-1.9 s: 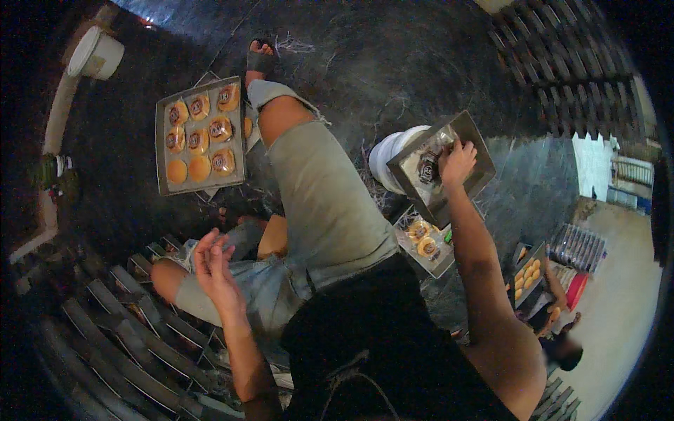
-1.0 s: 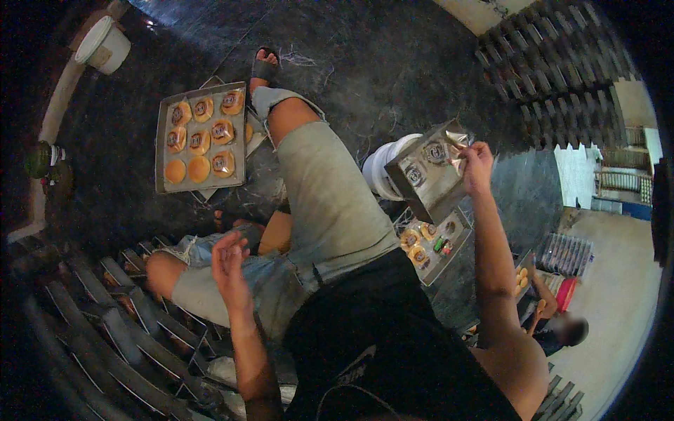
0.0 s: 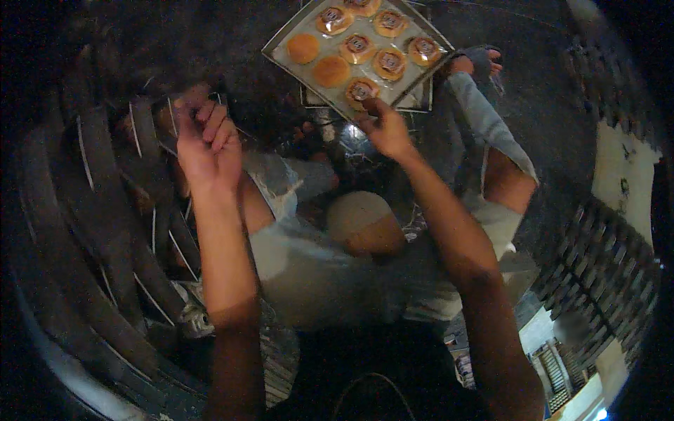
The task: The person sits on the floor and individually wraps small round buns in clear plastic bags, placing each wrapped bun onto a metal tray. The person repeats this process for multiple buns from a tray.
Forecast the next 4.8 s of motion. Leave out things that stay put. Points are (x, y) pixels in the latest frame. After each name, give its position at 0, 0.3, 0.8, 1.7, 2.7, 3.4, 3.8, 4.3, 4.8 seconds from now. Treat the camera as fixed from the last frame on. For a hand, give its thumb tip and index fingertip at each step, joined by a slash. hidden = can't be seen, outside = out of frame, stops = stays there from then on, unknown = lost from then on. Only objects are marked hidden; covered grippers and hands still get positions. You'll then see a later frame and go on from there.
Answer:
round golden bun: (331, 72) (330, 74) (335, 72) (438, 273) (399, 186) (449, 222) (470, 216) (479, 232) (425, 183)
clear printed plastic bag: (195, 114) (169, 174) (212, 151) (394, 122) (385, 173) (425, 221) (459, 206) (472, 226) (423, 179)
left hand: (183, 110)/(194, 103) (176, 107)/(184, 104) (198, 119)/(207, 105) (471, 391)/(509, 248) (390, 234)/(437, 202) (445, 242)/(456, 228) (498, 258)/(504, 246) (486, 261)/(481, 260) (395, 220)/(384, 189)
right hand: (360, 118)/(366, 103) (326, 82)/(328, 53) (329, 78)/(340, 58) (436, 341)/(458, 349) (449, 306)/(461, 297) (502, 289)/(515, 282) (523, 268)/(524, 258) (522, 307)/(517, 311) (437, 246)/(484, 240)

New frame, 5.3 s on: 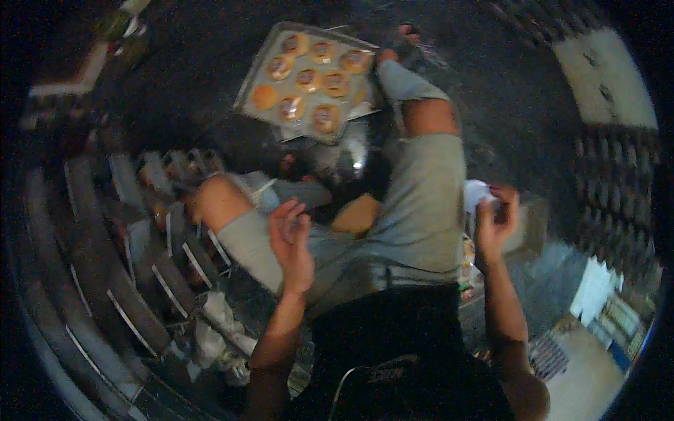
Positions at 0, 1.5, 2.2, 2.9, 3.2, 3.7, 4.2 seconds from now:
clear printed plastic bag: hidden (502, 224) (506, 213) (404, 196) (336, 160) (176, 156) (205, 150)
left hand: (301, 218)/(287, 203) (353, 223)/(354, 209) (488, 228)/(481, 191) (368, 177)/(372, 185) (287, 147)/(293, 162) (180, 156)/(185, 153) (197, 160)/(203, 153)
right hand: (483, 199)/(489, 190) (524, 231)/(529, 226) (525, 222)/(534, 193) (451, 183)/(450, 185) (398, 124)/(394, 152) (269, 107)/(264, 88) (264, 99)/(271, 84)

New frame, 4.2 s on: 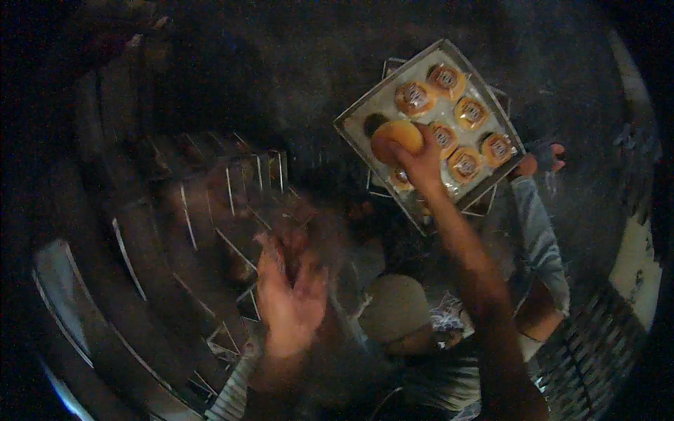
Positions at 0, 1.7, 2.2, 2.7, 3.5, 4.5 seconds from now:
round golden bun: (396, 141) outside outside (478, 419) outside outside
clear printed plastic bag: (290, 226) outside outside outside outside outside
left hand: (274, 244)/(285, 226) outside (418, 411)/(477, 366) (455, 407)/(498, 362) (458, 420)/(506, 369) (454, 411)/(495, 393)
right hand: (389, 145)/(405, 123) outside (434, 419)/(442, 419) outside outside (467, 411)/(473, 409)

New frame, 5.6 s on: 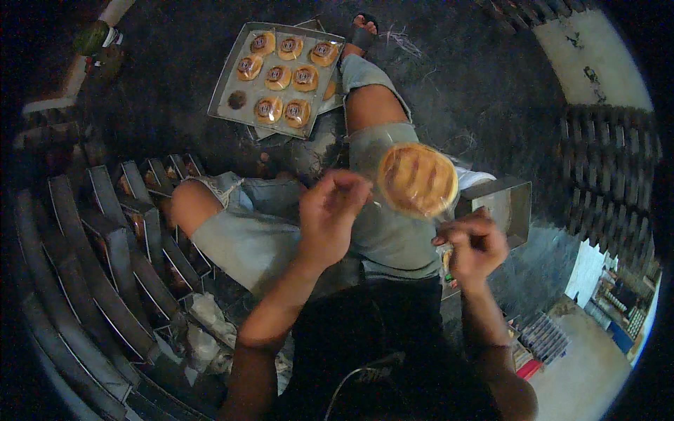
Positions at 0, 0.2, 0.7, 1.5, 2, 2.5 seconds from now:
round golden bun: (270, 109) (270, 109) (270, 109) (270, 109) (281, 117) hidden
round golden bun: (417, 180) (400, 206) (219, 96) (224, 80) (238, 90) hidden
clear printed plastic bag: (270, 109) (270, 109) (270, 109) (270, 109) (281, 117) hidden
clear printed plastic bag: (416, 183) (400, 206) (219, 96) (224, 80) (238, 90) hidden
left hand: (365, 186)/(361, 186) (371, 191)/(366, 195) (208, 189)/(200, 178) (211, 174)/(200, 168) (214, 186)/(188, 179) unknown
right hand: (457, 214)/(456, 219) (424, 222)/(432, 212) (246, 163)/(232, 132) (338, 135)/(341, 133) (348, 128)/(350, 129) unknown

